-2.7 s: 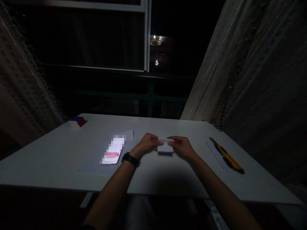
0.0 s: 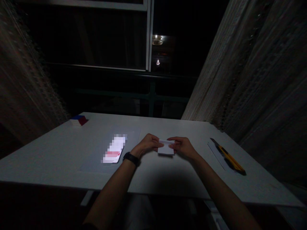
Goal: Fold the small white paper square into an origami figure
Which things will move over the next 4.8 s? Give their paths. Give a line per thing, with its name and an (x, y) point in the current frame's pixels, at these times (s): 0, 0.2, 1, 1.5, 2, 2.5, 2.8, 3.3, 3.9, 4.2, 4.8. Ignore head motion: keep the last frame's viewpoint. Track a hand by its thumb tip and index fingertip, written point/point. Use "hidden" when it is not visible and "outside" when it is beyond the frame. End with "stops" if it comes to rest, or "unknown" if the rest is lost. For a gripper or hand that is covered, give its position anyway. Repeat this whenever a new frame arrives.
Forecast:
small white folded paper: (166, 148) (166, 148) (166, 149) (164, 151) (163, 154) (163, 155) (164, 154) (165, 152) (164, 151) stops
left hand: (166, 146)/(159, 146) (165, 147)/(160, 147) (167, 148)/(164, 146) (166, 150)/(166, 141) (166, 152)/(165, 135) (166, 153)/(166, 137) (166, 152)/(166, 137) (167, 151)/(167, 138) (167, 149)/(167, 139) (168, 147)/(168, 142) (166, 139)/(164, 144)
right hand: (169, 146)/(167, 141) (169, 147)/(167, 141) (169, 148)/(167, 142) (166, 148)/(165, 142) (160, 145)/(161, 145) (159, 145)/(161, 145) (161, 144)/(162, 145) (164, 143)/(166, 147) (166, 141)/(167, 147) stops

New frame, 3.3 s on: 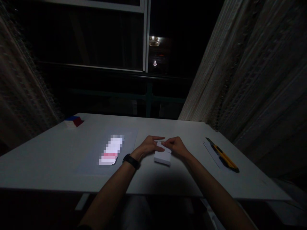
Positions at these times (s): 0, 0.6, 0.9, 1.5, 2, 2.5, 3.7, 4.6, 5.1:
small white folded paper: (163, 153) (162, 152) (164, 149) (163, 150) (160, 152) (164, 146) (173, 151) (166, 142) (166, 140)
left hand: (165, 151)/(165, 139) (165, 150)/(165, 139) (166, 148)/(165, 143) (164, 140)/(162, 145) (163, 142)/(160, 144) (162, 137)/(161, 139) (165, 144)/(165, 148) (161, 135)/(161, 139) (165, 141)/(163, 134)
right hand: (162, 144)/(163, 148) (164, 142)/(164, 147) (165, 142)/(166, 146) (165, 143)/(166, 145) (168, 146)/(167, 149) (168, 139)/(166, 138) (173, 139)/(175, 143) (171, 143)/(170, 129) (169, 140)/(169, 135)

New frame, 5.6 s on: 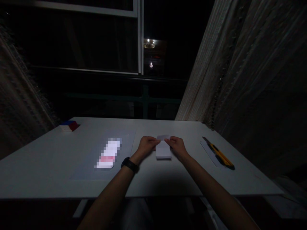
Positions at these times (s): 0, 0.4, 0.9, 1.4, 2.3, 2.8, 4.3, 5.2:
small white folded paper: (164, 147) (157, 142) (159, 143) (162, 146) (160, 150) (160, 146) (170, 149) (171, 150)
left hand: (162, 141)/(160, 144) (152, 133)/(150, 138) (155, 135)/(155, 138) (163, 145)/(162, 142) (159, 142)/(161, 143) (160, 140)/(160, 137) (159, 140)/(160, 143) (161, 146)/(163, 142)
right hand: (165, 140)/(168, 143) (164, 144)/(162, 134) (164, 144)/(162, 144) (166, 141)/(167, 140) (173, 145)/(169, 144) (170, 144)/(168, 130) (170, 147)/(167, 146) (173, 149)/(167, 141)

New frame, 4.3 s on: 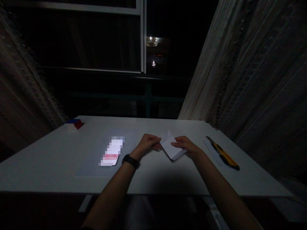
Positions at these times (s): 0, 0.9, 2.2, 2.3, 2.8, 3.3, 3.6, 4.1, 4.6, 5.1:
small white folded paper: (172, 147) (173, 149) (166, 143) (164, 141) (161, 142) stops
left hand: (161, 139)/(162, 142) (163, 144)/(165, 140) (158, 133)/(160, 134) (158, 132)/(158, 134) (160, 136)/(158, 139) (160, 136)/(158, 136) (158, 135)/(156, 132) (159, 139)/(161, 134) (153, 133)/(155, 129) (161, 135)/(161, 133)
right hand: (172, 145)/(169, 144) (175, 147)/(169, 140) (169, 143)/(166, 137) (167, 142)/(165, 136) (163, 144)/(161, 137) (163, 140)/(161, 141) (162, 142)/(159, 143) (162, 142)/(162, 143) (164, 140)/(164, 142) (163, 140)/(161, 141)

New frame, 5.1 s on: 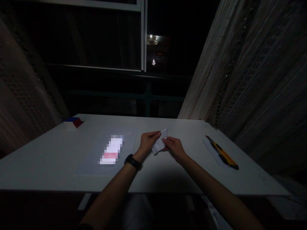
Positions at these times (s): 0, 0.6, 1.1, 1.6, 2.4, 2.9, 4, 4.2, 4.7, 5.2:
right hand: (163, 140)/(162, 141) (163, 132)/(163, 132) (164, 131)/(164, 133) (166, 131)/(165, 132) (165, 130)/(167, 132) (166, 130)/(167, 132) (165, 131)/(166, 132) (165, 131)/(166, 133) (164, 133)/(166, 136) (164, 133)/(167, 136)

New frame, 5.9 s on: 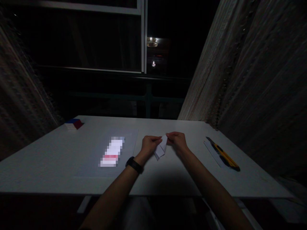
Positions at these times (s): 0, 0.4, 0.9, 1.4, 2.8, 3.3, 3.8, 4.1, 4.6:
small white folded paper: (161, 147) (161, 148) (162, 148) (160, 146) (160, 143) (159, 142) (157, 141) (155, 150) (154, 147)
right hand: (166, 134)/(167, 136) (164, 135)/(166, 139) (166, 133)/(168, 137) (162, 136)/(164, 141) (161, 138)/(163, 143) (160, 138)/(162, 144) (159, 139)/(161, 145) (157, 146)/(161, 150) (156, 143)/(160, 148)

